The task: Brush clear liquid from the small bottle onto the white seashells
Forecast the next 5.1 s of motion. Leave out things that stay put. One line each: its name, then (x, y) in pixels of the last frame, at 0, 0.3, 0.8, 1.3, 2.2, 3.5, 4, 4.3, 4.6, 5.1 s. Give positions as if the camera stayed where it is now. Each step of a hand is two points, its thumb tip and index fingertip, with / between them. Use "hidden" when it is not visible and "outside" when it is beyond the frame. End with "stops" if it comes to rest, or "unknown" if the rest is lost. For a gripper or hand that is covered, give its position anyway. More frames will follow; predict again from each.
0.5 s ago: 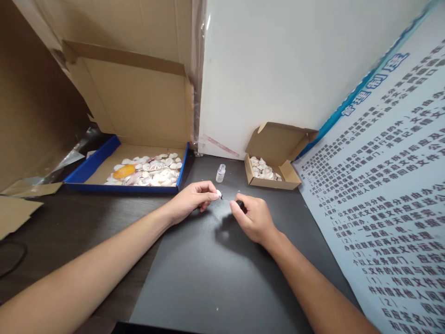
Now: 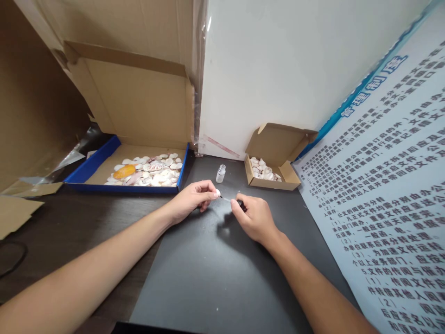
small white seashell: (218, 193) (218, 196) (217, 193) (207, 190) hidden hidden hidden hidden hidden hidden
small white seashell: hidden hidden hidden hidden hidden hidden hidden hidden (168, 166) (194, 182)
black cap with applicator brush: (237, 203) (239, 202) (236, 202) (236, 200) (234, 202) (235, 202) (235, 201) (235, 201) (235, 201) (243, 193)
left hand: (221, 195)/(214, 197) (222, 198)/(215, 200) (220, 197)/(214, 197) (211, 191)/(208, 194) (254, 170)/(258, 172) (161, 174)/(170, 175) (164, 176)/(169, 176) (166, 177)/(170, 177) (162, 175)/(171, 172) (201, 185)/(201, 180)
right hand: (231, 201)/(243, 213) (233, 202)/(242, 214) (232, 201)/(245, 213) (233, 199)/(239, 208) (227, 202)/(225, 196) (229, 203)/(226, 203) (229, 202)/(227, 203) (229, 202)/(227, 203) (229, 202)/(227, 202) (238, 193)/(239, 202)

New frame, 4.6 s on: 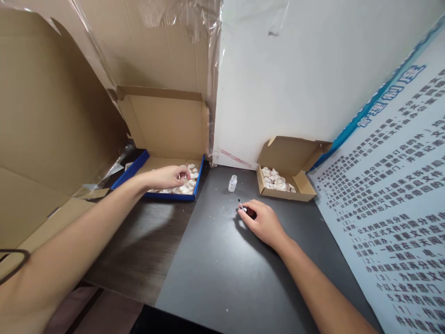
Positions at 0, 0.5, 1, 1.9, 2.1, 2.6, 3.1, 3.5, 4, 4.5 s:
small white seashell: (186, 176) (208, 191) (227, 203) (227, 209) (229, 209) (231, 212) stops
black cap with applicator brush: (246, 210) (253, 202) (247, 215) (243, 218) (248, 218) (244, 221) (249, 220) (249, 220) (246, 220) (244, 222)
left hand: (182, 184)/(189, 181) (214, 194)/(214, 190) (234, 206)/(230, 203) (234, 211)/(226, 212) (234, 210)/(229, 213) (234, 214)/(229, 216) (234, 216)/(229, 220) stops
right hand: (240, 211)/(238, 210) (248, 203)/(249, 211) (239, 212)/(252, 224) (237, 216)/(249, 228) (241, 215)/(252, 227) (238, 216)/(248, 231) (243, 217)/(255, 233) (242, 217)/(253, 232) (242, 217)/(252, 232) (239, 218)/(249, 234)

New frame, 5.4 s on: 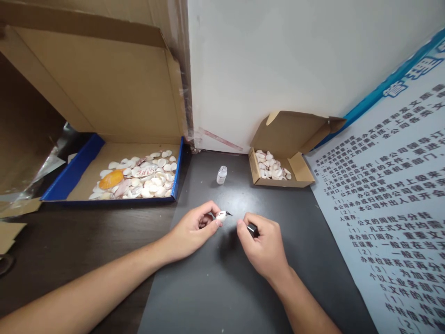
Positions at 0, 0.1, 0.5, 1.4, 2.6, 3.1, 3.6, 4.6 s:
left hand: (226, 220)/(218, 223) (226, 220)/(218, 223) (225, 219)/(218, 222) (223, 216)/(216, 217) (220, 210)/(212, 214) stops
right hand: (239, 221)/(251, 240) (237, 223)/(249, 241) (239, 220)/(244, 229) (240, 220)/(241, 225) (242, 219)/(244, 223) (240, 218)/(242, 224) (242, 216)/(246, 224) (239, 219)/(244, 228)

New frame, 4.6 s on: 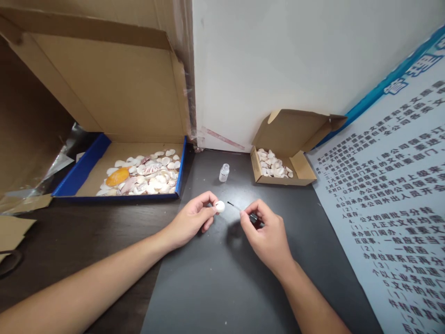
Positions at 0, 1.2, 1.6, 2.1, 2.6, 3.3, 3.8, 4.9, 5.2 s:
black cap with applicator brush: (248, 215) (242, 215) (237, 222) (237, 223) (242, 219) (247, 214) (250, 217) (245, 219) (247, 221)
left hand: (221, 207)/(217, 211) (222, 207)/(215, 209) (220, 208)/(217, 209) (220, 208)/(216, 209) (219, 206)/(216, 210) (221, 210)/(216, 210) (227, 214)/(222, 215) (220, 206)/(220, 212) (220, 206)/(219, 214)
right hand: (242, 215)/(246, 223) (239, 216)/(241, 221) (234, 219)/(236, 223) (233, 220)/(237, 225) (237, 216)/(240, 221) (242, 215)/(243, 218) (243, 216)/(247, 220) (240, 219)/(242, 222) (240, 219)/(243, 224)

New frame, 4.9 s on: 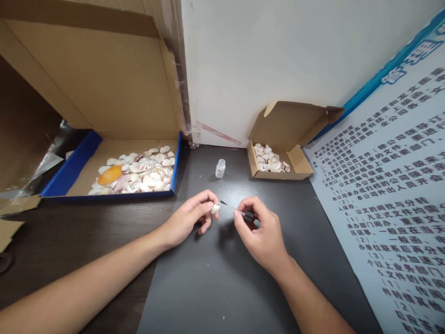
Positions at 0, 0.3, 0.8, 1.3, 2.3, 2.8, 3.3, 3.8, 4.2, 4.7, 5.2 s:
small white seashell: (216, 208) (215, 209) (218, 214) (218, 216) (217, 218) (217, 218) (216, 219) (218, 218) (222, 215) (220, 212) (220, 208)
left hand: (216, 203)/(216, 209) (217, 203)/(216, 211) (221, 205)/(214, 217) (221, 207)/(210, 220) (222, 208)/(210, 220) (221, 208)/(209, 220) (222, 210)/(208, 222) (223, 209)/(212, 219) (226, 211)/(219, 217) (223, 211)/(218, 215) (225, 212)/(218, 212)
right hand: (236, 215)/(239, 218) (236, 215)/(239, 220) (240, 214)/(240, 218) (236, 221)/(237, 227) (239, 217)/(237, 220) (238, 221)/(237, 225) (241, 222)/(239, 225) (240, 224)/(236, 227) (243, 218)/(238, 222) (241, 218)/(235, 222) (239, 222)/(234, 224)

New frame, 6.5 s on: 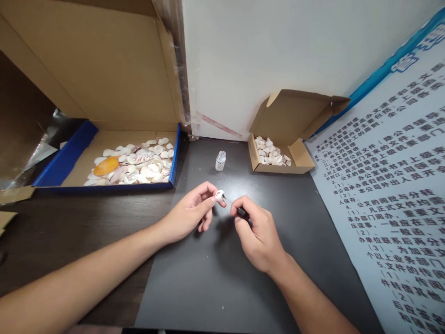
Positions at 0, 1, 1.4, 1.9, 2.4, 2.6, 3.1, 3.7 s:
small white seashell: (219, 195) (217, 197) (219, 196) (219, 198) (216, 198) (209, 194) hidden hidden
black cap with applicator brush: (239, 211) (245, 204) (240, 212) (244, 206) (246, 203) (247, 200) (250, 140) (246, 146)
small clear bottle: (220, 161) (220, 161) (220, 161) (220, 161) (220, 161) (220, 161) (220, 161) (228, 166)
left hand: (222, 196)/(217, 199) (221, 200)/(216, 202) (222, 199)/(215, 202) (223, 202)/(216, 202) (216, 201)/(213, 203) (210, 193)/(206, 196) (210, 163)/(211, 157) (231, 172)/(223, 172)
right hand: (241, 220)/(235, 219) (246, 215)/(241, 217) (244, 220)/(236, 221) (243, 216)/(234, 213) (242, 210)/(237, 210) (245, 205)/(240, 207) (259, 131)/(255, 142) (239, 126)/(245, 148)

